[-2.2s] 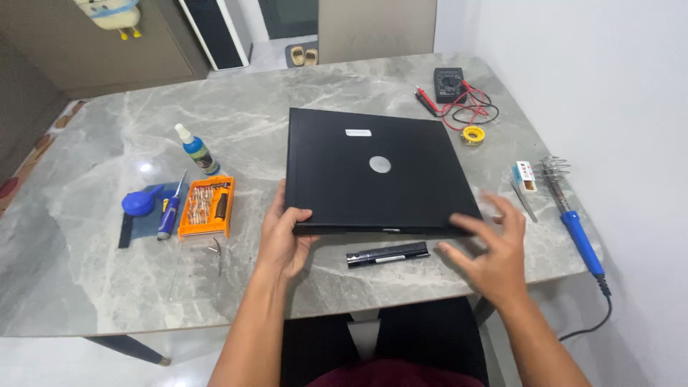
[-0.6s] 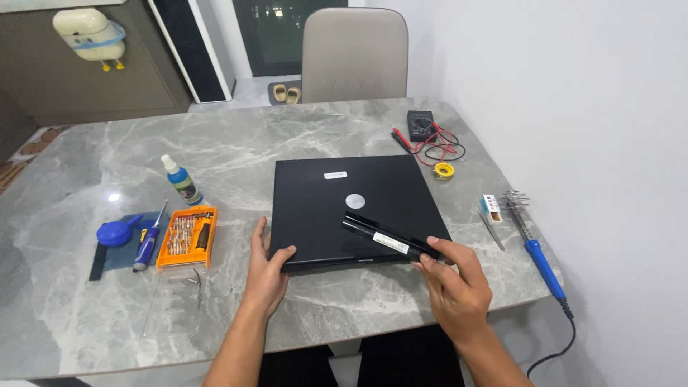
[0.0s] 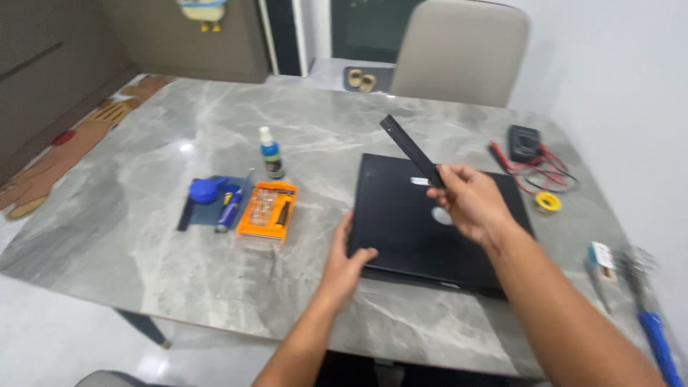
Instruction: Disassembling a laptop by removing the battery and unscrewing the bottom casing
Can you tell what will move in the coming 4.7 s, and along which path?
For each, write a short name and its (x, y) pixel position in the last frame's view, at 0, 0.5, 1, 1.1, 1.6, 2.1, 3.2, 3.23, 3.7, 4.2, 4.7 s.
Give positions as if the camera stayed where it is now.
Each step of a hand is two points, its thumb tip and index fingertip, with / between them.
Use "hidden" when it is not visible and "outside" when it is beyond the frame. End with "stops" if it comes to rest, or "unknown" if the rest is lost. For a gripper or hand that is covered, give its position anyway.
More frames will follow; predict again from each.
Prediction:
black Dell laptop: (439, 224) (412, 216) (399, 211) (392, 209) (437, 212) (444, 221) (452, 222) (453, 220) (457, 219) (495, 218) (504, 231)
long black laptop battery: (414, 153) (319, 130) (305, 127) (302, 132) stops
left hand: (378, 251)/(353, 212) (373, 249)/(352, 211) (373, 251)/(353, 214) (366, 247)/(350, 210) (372, 250)/(351, 211) (367, 242)/(351, 213) (365, 246)/(348, 211) (365, 247)/(347, 211) (355, 244)/(344, 214) (353, 255)/(338, 202) (341, 206)/(355, 163)
right hand: (441, 168)/(438, 170) (340, 126)/(339, 124) (323, 126)/(323, 129) (320, 130)/(321, 132) (376, 127)/(378, 114) (513, 218)/(527, 204) (539, 243)/(565, 212) (540, 241)/(566, 211) (559, 240)/(579, 216) (596, 246)/(610, 213) (602, 273)/(682, 239)

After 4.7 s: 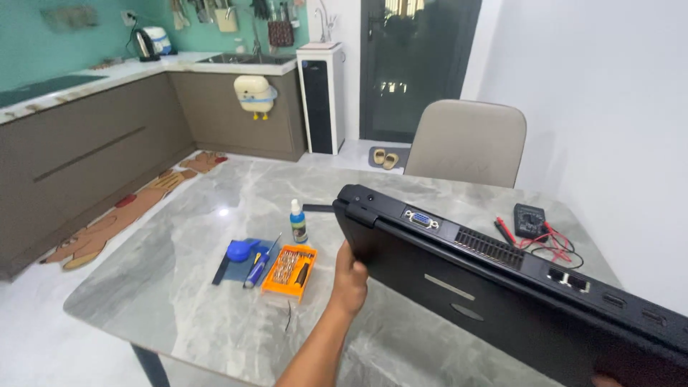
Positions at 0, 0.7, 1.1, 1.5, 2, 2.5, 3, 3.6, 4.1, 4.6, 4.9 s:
black Dell laptop: (495, 296) (485, 304) (466, 338) (470, 317) (475, 305) (448, 315) (440, 320) stops
left hand: (349, 266)/(364, 231) (361, 261)/(365, 241) (356, 285)/(359, 244) (345, 278)/(356, 241) (351, 261)/(361, 239) (363, 289)/(359, 246) (366, 314)/(355, 260) (373, 314)/(359, 259) (367, 313)/(354, 262) (377, 360)/(359, 288) outside/(344, 305)
right hand: (597, 343)/(669, 312) (603, 317)/(633, 291) (634, 334)/(582, 304) (601, 303)/(563, 288) (606, 301)/(588, 294) (540, 317)/(530, 281) (521, 311)/(525, 288) (499, 308)/(516, 281) (493, 313)/(501, 274) (448, 359)/(441, 323) outside/(412, 347)

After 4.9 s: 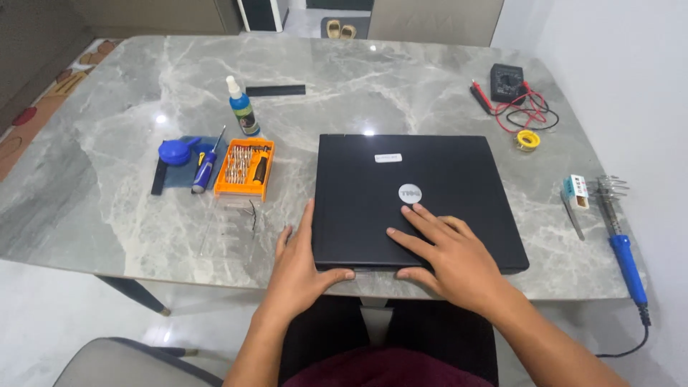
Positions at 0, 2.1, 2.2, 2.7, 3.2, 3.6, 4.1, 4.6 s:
black Dell laptop: (413, 201) (405, 146) (408, 142) (403, 138) (406, 127) stops
left hand: (355, 275)/(310, 200) (339, 259)/(338, 224) (339, 259)/(338, 225) (338, 256)/(338, 224) (337, 256)/(340, 223) (340, 259)/(342, 224) stops

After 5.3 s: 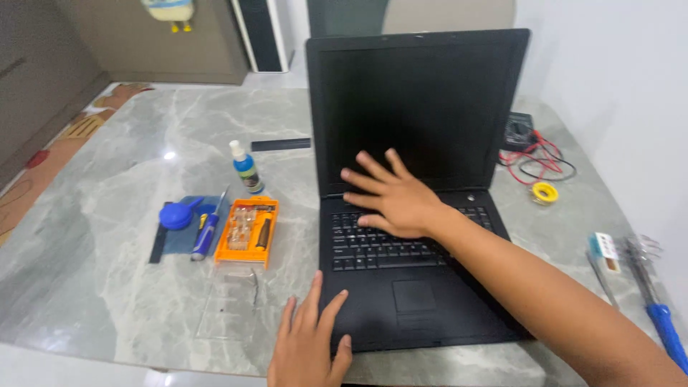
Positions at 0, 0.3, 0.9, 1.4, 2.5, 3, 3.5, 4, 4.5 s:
black Dell laptop: (414, 193) (414, 193) (414, 193) (414, 193) (411, 193) (409, 195) (407, 197) (403, 205) (393, 237)
left hand: (348, 343)/(345, 292) (345, 340)/(345, 291) (347, 335)/(344, 290) (347, 339)/(344, 292) (349, 314)/(345, 289) (353, 311)/(345, 290) (358, 325)/(344, 288) (375, 354)/(344, 289) (369, 360)/(340, 298)
right hand: (360, 223)/(345, 195) (430, 228)/(422, 204) (467, 218)/(461, 186) (466, 219)/(469, 177) (520, 27)/(514, 52) (532, 23)/(512, 39) (507, 51)/(524, 40) (431, 56)/(430, 33) (453, 86)/(456, 56)

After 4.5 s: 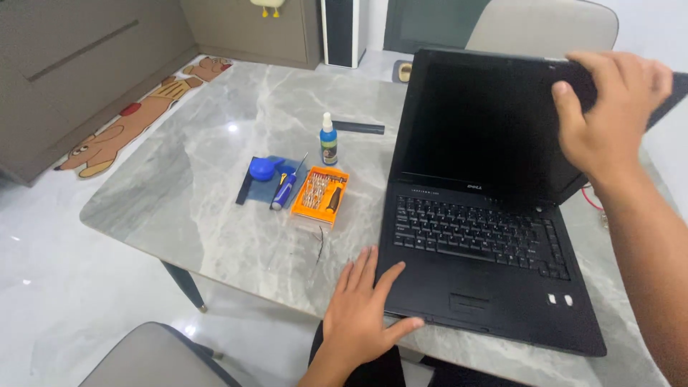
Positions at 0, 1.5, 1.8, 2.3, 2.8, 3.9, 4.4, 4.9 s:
black Dell laptop: (484, 202) (499, 258) (501, 261) (502, 261) (505, 217) (492, 190) (493, 193) (498, 208)
left hand: (422, 319)/(402, 262) (420, 318)/(371, 251) (423, 318)/(402, 263) (426, 324)/(438, 307) (422, 317)/(438, 313) (422, 309)/(432, 310) (421, 312)/(436, 308) (420, 318)/(440, 307)
right hand: (558, 86)/(568, 59) (564, 281)/(557, 276) (569, 291)/(563, 281) (624, 291)/(660, 285) (663, 129)/outside (612, 52)/(657, 60) (683, 80)/(669, 97) outside/(678, 129)

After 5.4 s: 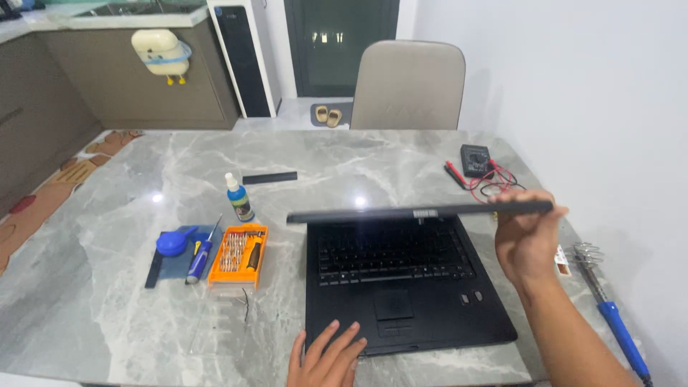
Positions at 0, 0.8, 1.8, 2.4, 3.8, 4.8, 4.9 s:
black Dell laptop: (398, 263) (403, 283) (402, 282) (407, 286) (484, 225) (395, 325) (397, 323)
left hand: (352, 359)/(364, 342) (341, 356)/(307, 303) (365, 371)/(334, 298) (363, 378)/(355, 313) (493, 372)/(448, 300) (318, 330)/(313, 304) (327, 341)/(328, 322)
right hand: (563, 211)/(523, 202) (538, 321)/(517, 293) (491, 325)/(508, 322) (503, 325)/(507, 324) (524, 236)/(586, 197) outside outside

